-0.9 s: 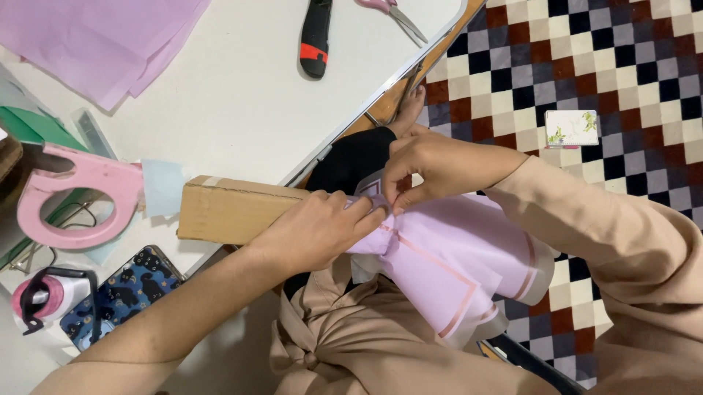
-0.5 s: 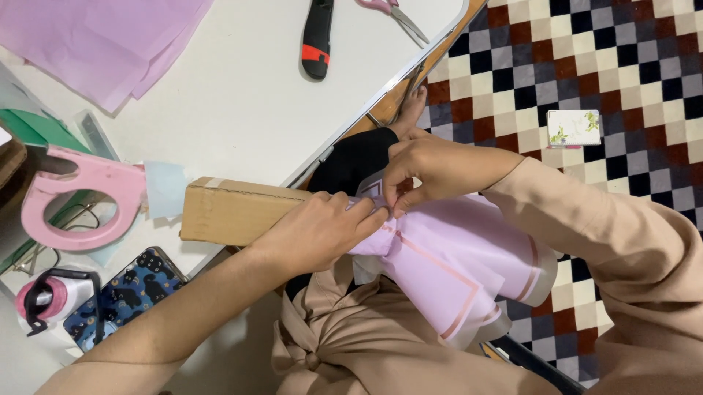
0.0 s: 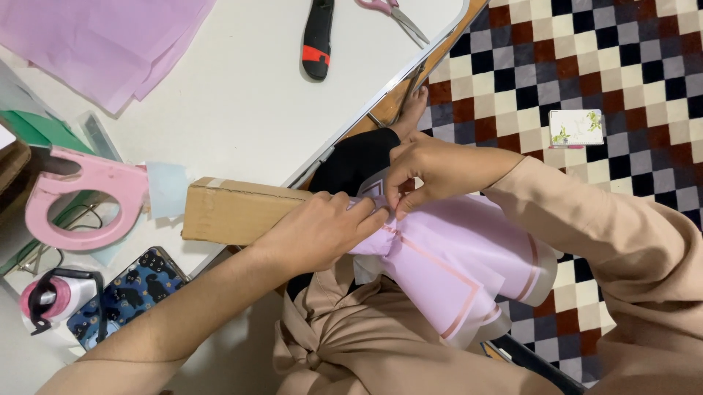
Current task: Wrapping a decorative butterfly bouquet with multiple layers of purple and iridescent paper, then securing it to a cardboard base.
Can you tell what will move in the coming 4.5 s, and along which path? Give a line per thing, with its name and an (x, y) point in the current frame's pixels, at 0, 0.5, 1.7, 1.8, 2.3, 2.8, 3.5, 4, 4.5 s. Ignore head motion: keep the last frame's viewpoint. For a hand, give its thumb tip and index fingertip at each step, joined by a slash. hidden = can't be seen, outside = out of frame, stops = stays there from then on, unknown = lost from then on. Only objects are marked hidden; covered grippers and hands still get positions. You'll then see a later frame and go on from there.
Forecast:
purple butterfly bouquet with cardboard base: (411, 239) (411, 239) (410, 240) (411, 239) (411, 239) (410, 237) (405, 240) (406, 219) (415, 95)
left hand: (336, 243)/(381, 211) (337, 241)/(382, 208) (336, 243)/(382, 211) (335, 243)/(382, 209) (335, 244)/(379, 207) (335, 241)/(389, 213) (325, 242)/(381, 216) (320, 230)/(361, 183) (344, 178)/(308, 93)
right hand: (396, 224)/(397, 212) (394, 219)/(393, 208) (393, 233)/(394, 203) (394, 232)/(393, 203) (392, 217)/(386, 205) (390, 217)/(383, 207) (380, 220)/(388, 204) (443, 135)/(448, 137) (696, 191)/outside

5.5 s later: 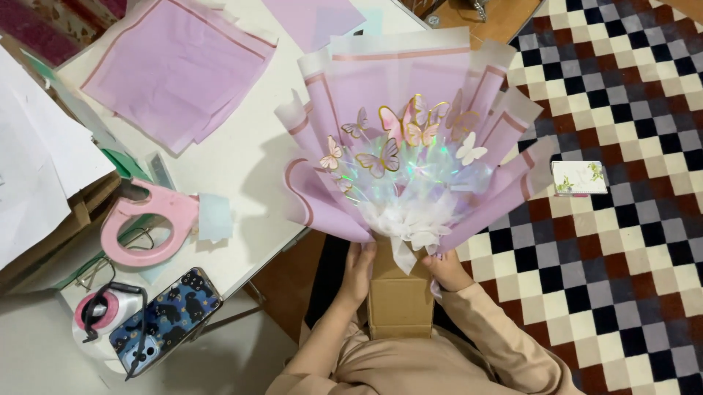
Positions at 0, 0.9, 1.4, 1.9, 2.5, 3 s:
purple butterfly bouquet with cardboard base: (409, 184) (393, 177) (391, 171) (382, 172) (378, 169) (430, 122)
left hand: (379, 238)/(373, 215) (379, 259)/(362, 232) (375, 224)/(352, 203) (362, 218)/(345, 202) (360, 230)/(357, 211) (326, 261)/(325, 230)
right hand: (405, 258)/(416, 221) (394, 262)/(411, 211) (391, 224)/(411, 196) (385, 236)/(400, 206) (389, 236)/(401, 211) (433, 214)/(443, 190)

